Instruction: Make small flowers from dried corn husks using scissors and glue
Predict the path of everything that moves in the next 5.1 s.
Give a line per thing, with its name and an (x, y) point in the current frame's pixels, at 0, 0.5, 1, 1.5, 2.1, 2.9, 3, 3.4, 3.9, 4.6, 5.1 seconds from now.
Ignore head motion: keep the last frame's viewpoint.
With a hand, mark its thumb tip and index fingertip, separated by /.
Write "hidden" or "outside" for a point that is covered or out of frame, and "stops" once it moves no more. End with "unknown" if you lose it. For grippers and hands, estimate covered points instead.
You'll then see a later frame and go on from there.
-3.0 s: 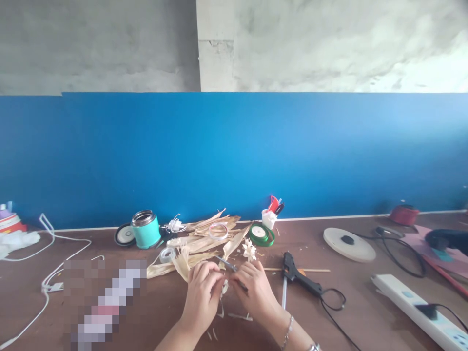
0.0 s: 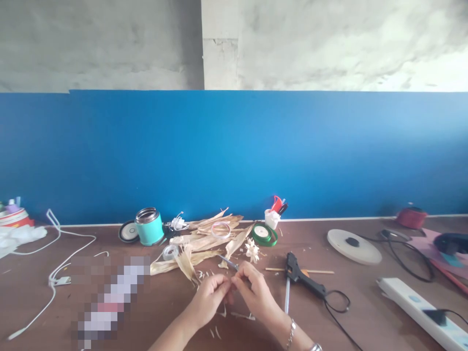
black hot glue gun: (298, 272) (298, 272) (298, 272) (298, 272) (298, 272) (298, 272) (298, 272) (298, 272) (298, 272) (298, 272) (287, 260)
thin corn husk flower stem: (230, 281) (232, 281) (230, 280) (234, 277) (231, 279) (228, 281) (231, 278) (214, 259) (214, 262) (233, 288) (220, 263)
left hand: (232, 279)/(232, 298) (234, 280)/(235, 297) (233, 280)/(234, 294) (232, 282)/(232, 287) (235, 283)/(231, 291) (234, 282)/(231, 294) (231, 276)/(229, 287) (215, 262)/(216, 262) (215, 265)/(217, 274) (231, 285)/(230, 292) (221, 265)/(224, 270)
right hand: (236, 277)/(239, 288) (235, 275)/(239, 286) (234, 277)/(237, 283) (244, 264)/(253, 277) (234, 276)/(242, 286) (230, 280)/(236, 285) (233, 275)/(234, 272) (248, 258)/(247, 276) (233, 277)/(230, 273) (243, 292)/(232, 288) (286, 264)/(279, 260)

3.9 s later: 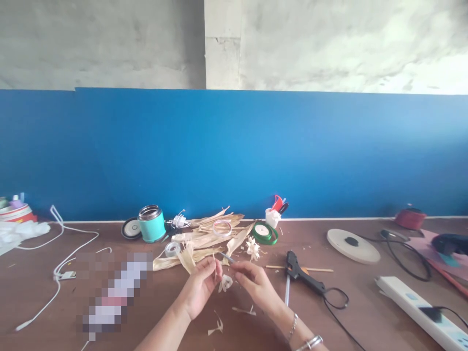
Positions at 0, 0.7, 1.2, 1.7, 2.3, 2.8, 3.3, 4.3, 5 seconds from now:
black hot glue gun: (298, 270) (298, 270) (287, 258) (297, 258) (251, 254) (255, 253) (250, 260) (241, 274) (241, 274)
thin corn husk flower stem: (216, 259) (234, 284) (222, 260) (226, 259) (230, 267) (233, 270) (222, 258) stops
left hand: (217, 261)/(218, 271) (233, 281)/(232, 288) (223, 262)/(225, 267) (227, 266)/(224, 269) (232, 269)/(228, 276) (235, 273)/(231, 280) (222, 261)/(220, 269) stops
right hand: (235, 274)/(231, 270) (244, 288)/(233, 284) (286, 262)/(279, 258) (307, 269)/(302, 259) (233, 264)/(239, 260) (237, 263)/(243, 259) unknown

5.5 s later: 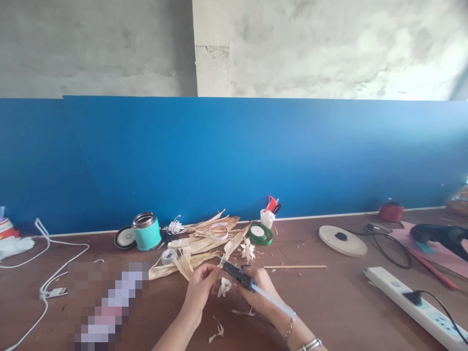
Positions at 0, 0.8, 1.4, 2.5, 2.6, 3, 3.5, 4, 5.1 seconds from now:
black hot glue gun: (239, 276) (238, 276) (239, 276) (240, 276) (240, 277) (241, 277) (240, 277) (276, 264) (288, 272)
right hand: (238, 280)/(242, 290) (240, 284)/(240, 290) (238, 281)/(241, 290) (237, 280)/(238, 288) (237, 282)/(237, 288) (238, 282)/(239, 291) (238, 282)/(240, 289) (287, 280)/(279, 267) (228, 286)/(224, 293)

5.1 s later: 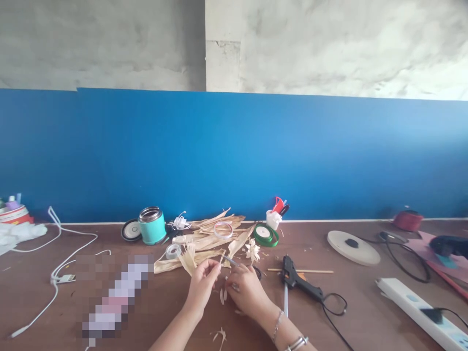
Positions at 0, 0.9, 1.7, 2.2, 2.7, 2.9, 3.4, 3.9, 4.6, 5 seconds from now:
small corn husk petal: (226, 286) (229, 262) stops
left hand: (222, 264)/(220, 271) (228, 271)/(225, 279) (228, 272)/(224, 281) (226, 267)/(226, 274) (225, 268)/(225, 275) (226, 271)/(224, 278) (228, 274)/(225, 282) (229, 275)/(226, 282) (229, 274)/(226, 281) (226, 267)/(225, 273)
right hand: (231, 285)/(226, 291) (238, 269)/(233, 272) (237, 267)/(232, 268) (234, 271)/(229, 272) (234, 266)/(236, 270) (234, 265)/(237, 270) (233, 268)/(233, 271) (234, 268)/(234, 271) (234, 269)/(234, 267) (242, 264)/(239, 263)

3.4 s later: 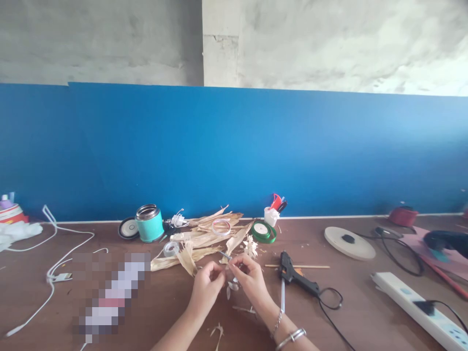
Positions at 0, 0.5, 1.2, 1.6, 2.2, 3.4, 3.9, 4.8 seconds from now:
left hand: (226, 270)/(223, 278) (226, 272)/(223, 279) (227, 271)/(224, 278) (223, 263)/(223, 270) (221, 261)/(221, 268) (228, 266)/(227, 277) stops
right hand: (231, 265)/(231, 267) (231, 264)/(232, 268) (232, 266)/(232, 264) (239, 261)/(237, 260) (239, 284)/(229, 279) (238, 265)/(233, 270) (237, 266)/(234, 272) (237, 268)/(234, 258)

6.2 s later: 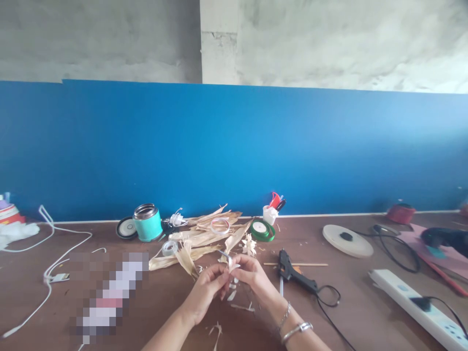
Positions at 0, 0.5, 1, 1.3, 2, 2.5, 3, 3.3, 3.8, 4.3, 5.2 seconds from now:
small corn husk petal: hidden hidden (231, 286) (231, 286) (232, 285) (232, 285) (237, 284) (239, 283) (230, 260) stops
left hand: (230, 271)/(229, 280) (230, 274)/(227, 283) (227, 269)/(224, 278) (225, 266)/(223, 273) (225, 265)/(223, 274) (224, 265)/(222, 273) (224, 264)/(221, 272) (224, 264)/(222, 272) (227, 266)/(224, 275) stops
right hand: (231, 272)/(232, 269) (232, 275)/(232, 273) (236, 268)/(231, 263) (235, 284)/(229, 285) (235, 288)/(226, 281) (238, 279)/(228, 277) unknown

